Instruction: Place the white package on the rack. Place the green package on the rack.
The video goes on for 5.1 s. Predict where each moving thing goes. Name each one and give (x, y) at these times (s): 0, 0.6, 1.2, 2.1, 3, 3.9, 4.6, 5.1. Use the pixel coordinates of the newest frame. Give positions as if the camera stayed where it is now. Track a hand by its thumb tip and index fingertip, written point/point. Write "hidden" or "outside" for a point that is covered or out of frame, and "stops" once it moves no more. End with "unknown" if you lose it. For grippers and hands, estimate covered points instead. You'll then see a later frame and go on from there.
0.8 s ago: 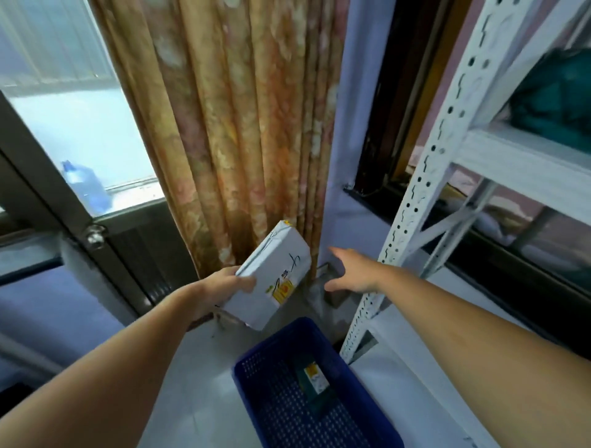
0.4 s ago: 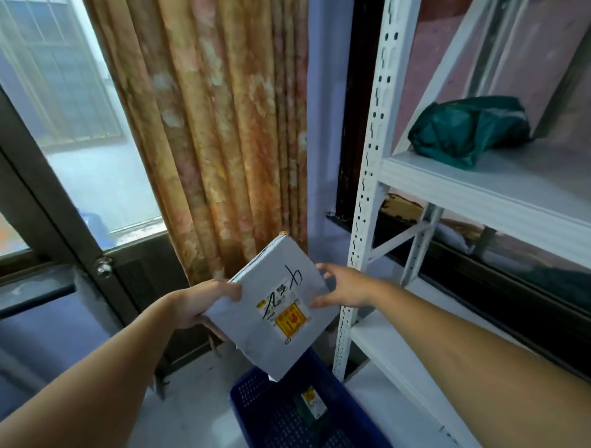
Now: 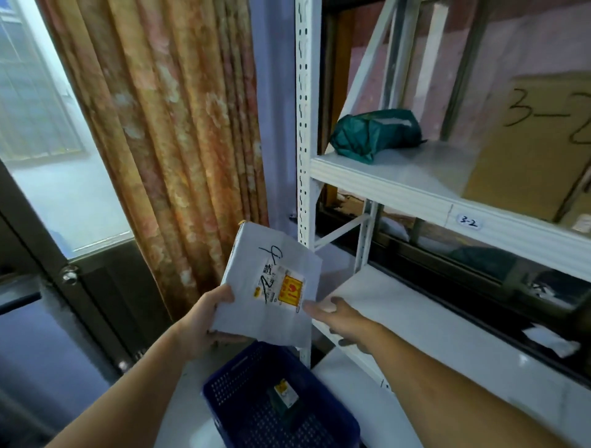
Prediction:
white package with yellow label: (270, 285) (343, 328) outside (420, 393) (427, 369) stops
left hand: (240, 298)/(248, 295) (346, 375)/(351, 358) (380, 398)/(364, 378) (398, 366)/(401, 359) (391, 353)/(378, 345) (226, 446)/(218, 442) (252, 406)/(242, 416) (270, 417)/(259, 424)
right hand: (304, 303)/(324, 297) (341, 379)/(357, 358) outside/(430, 444) (442, 429)/(462, 396) (440, 391)/(467, 367) outside/(295, 438) (272, 407)/(285, 400) (280, 409)/(289, 401)

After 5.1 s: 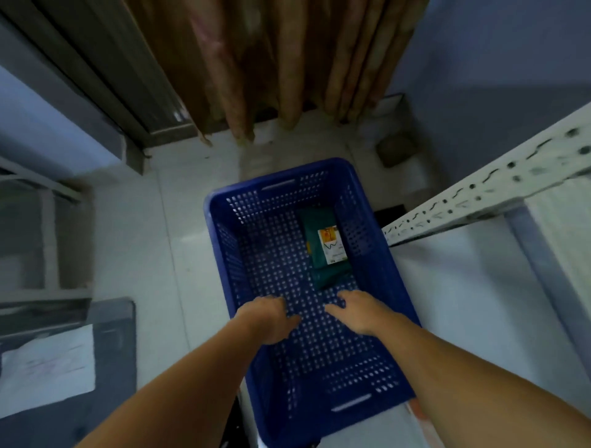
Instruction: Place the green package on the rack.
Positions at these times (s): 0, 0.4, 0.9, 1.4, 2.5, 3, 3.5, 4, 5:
flat green package with yellow and white label: (327, 247) (327, 247) (321, 246) (309, 255) hidden hidden hidden hidden hidden
left hand: (302, 315)/(281, 302) (289, 302)/(277, 295) (288, 304)/(274, 303) (283, 286)/(269, 280) unknown
right hand: (323, 303)/(340, 288) (311, 281)/(331, 264) (307, 265)/(336, 243) (306, 287)/(327, 246) unknown

